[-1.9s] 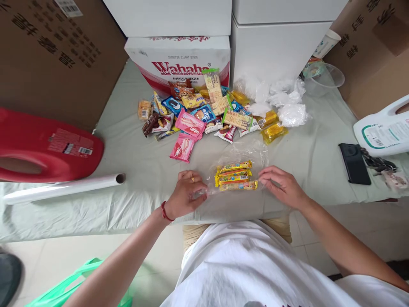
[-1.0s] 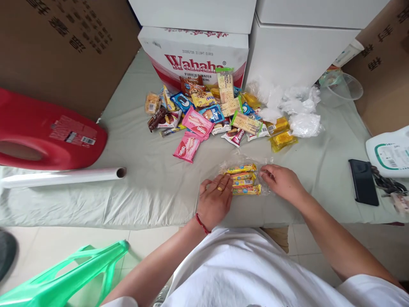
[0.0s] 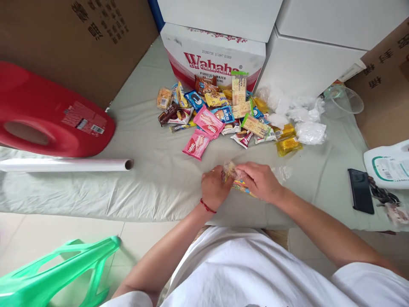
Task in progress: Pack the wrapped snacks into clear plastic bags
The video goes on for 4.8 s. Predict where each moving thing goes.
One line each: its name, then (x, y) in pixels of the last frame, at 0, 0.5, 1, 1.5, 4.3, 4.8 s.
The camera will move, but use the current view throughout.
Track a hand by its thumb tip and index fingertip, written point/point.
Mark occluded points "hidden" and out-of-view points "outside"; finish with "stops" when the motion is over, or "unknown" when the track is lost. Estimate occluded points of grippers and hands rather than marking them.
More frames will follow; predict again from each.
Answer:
bundle of yellow snack bars: (239, 180) (239, 178) (245, 177) (246, 183) hidden (332, 95)
clear plastic wrap: (242, 177) (243, 179) (249, 179) (250, 185) hidden (333, 94)
clear round plastic container: (344, 100) (344, 100) (344, 100) (344, 100) hidden (353, 79)
left hand: (229, 176)/(225, 172) (219, 165)/(216, 169) (234, 176)/(234, 180) (233, 177)/(227, 175) unknown
right hand: (238, 172)/(233, 171) (236, 193)/(224, 185) (237, 208)/(230, 193) (268, 183)/(268, 175) unknown

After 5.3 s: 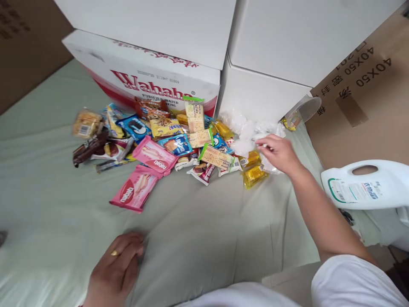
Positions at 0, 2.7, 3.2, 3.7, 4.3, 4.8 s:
thin clear plastic bag: (243, 147) (201, 206) (199, 208) (200, 202) (205, 198) (206, 202)
crumpled wad of plastic bags: (271, 162) (281, 153) (264, 125) (263, 133) stops
left hand: (134, 254)/(142, 255) (187, 218)/(188, 221) (187, 219)/(191, 218) (185, 220)/(190, 217) (185, 226)/(190, 214) (186, 226)/(189, 222)
right hand: (258, 150)/(253, 144) (273, 157)/(277, 154) (250, 116)/(252, 115) unknown

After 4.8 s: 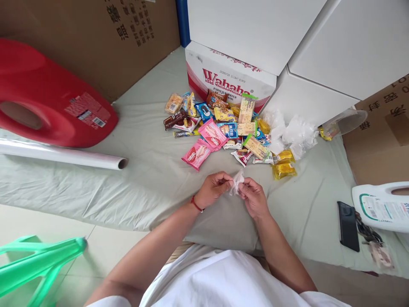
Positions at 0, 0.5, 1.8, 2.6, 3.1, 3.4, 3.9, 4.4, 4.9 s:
thin clear plastic bag: (236, 182) (236, 178) (232, 179) (227, 179) (239, 179) (243, 190) (236, 190) (232, 203) (241, 193)
left hand: (236, 184)/(233, 185) (230, 174)/(228, 175) (228, 172)/(225, 178) (227, 173)/(224, 177) (227, 177)/(223, 178) (230, 181)/(224, 183) (231, 185)/(225, 186) (241, 190)/(234, 191) (228, 178)/(224, 185)

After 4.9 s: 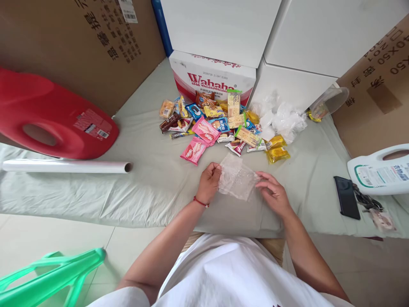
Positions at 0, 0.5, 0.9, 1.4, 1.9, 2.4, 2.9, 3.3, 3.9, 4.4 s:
thin clear plastic bag: (238, 177) (241, 181) (240, 188) (244, 185) (243, 182) (247, 186) (245, 181) (245, 182) (253, 186) (254, 185)
left hand: (223, 165)/(221, 173) (224, 169)/(224, 169) (230, 162)/(233, 160) (228, 167)/(227, 165) (232, 169)/(232, 173) (224, 172)/(228, 172) (235, 183)/(236, 173) (228, 177)/(226, 164) (227, 181)/(234, 173) (233, 176)/(230, 181)
right hand: (263, 184)/(258, 185) (242, 173)/(245, 176) (239, 178)/(242, 182) (247, 174)/(247, 182) (249, 175)/(246, 179) (263, 176)/(262, 182) (265, 177)/(265, 180) (265, 174)/(267, 177) (266, 171)/(269, 172) (269, 173)/(272, 174)

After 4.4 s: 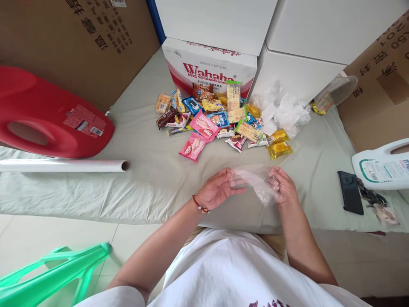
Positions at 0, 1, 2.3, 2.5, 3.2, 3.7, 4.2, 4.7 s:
thin clear plastic bag: (256, 182) (244, 189) (248, 173) (248, 176) (245, 189) (233, 186) (218, 189) (224, 176)
left hand: (233, 174)/(230, 179) (218, 191)/(213, 187) (216, 202)/(222, 195) (216, 202)/(221, 200) (211, 196)/(209, 200) (218, 189)/(216, 193) (181, 166)/(180, 173) (190, 160)/(184, 148)
right hand: (271, 169)/(274, 171) (272, 169)/(273, 172) (223, 187)/(219, 187) (222, 187)/(220, 190) (218, 194)/(222, 193) (221, 186)/(227, 186) (248, 178)/(251, 180) (256, 166)/(260, 169)

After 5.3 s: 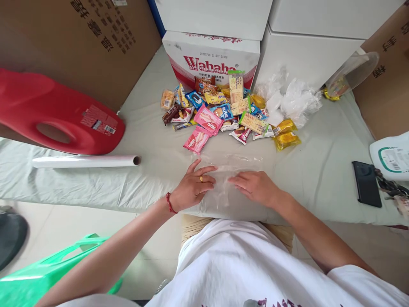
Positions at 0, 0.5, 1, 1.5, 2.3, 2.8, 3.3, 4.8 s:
thin clear plastic bag: (229, 173) (231, 179) (238, 180) (233, 184) stops
green-edged cracker packet: (254, 123) (254, 123) (254, 123) (251, 120) (244, 106) (251, 100) (225, 172) (222, 172)
green-edged cracker packet: (240, 106) (240, 106) (240, 106) (240, 106) (242, 113) (251, 105) (234, 189) (223, 178)
left hand: (205, 186)/(214, 191) (181, 191)/(182, 203) (214, 176)/(219, 168) (219, 167)/(222, 156) (217, 167)/(221, 158) (217, 167)/(221, 157) (211, 165)/(220, 155) (201, 177)/(209, 163)
right hand: (241, 188)/(233, 183) (278, 198)/(267, 202) (221, 223)/(212, 218) (257, 128)/(255, 118) (246, 112)/(247, 106) (251, 110)/(254, 103) (241, 184)/(236, 187) (231, 178)/(221, 165)

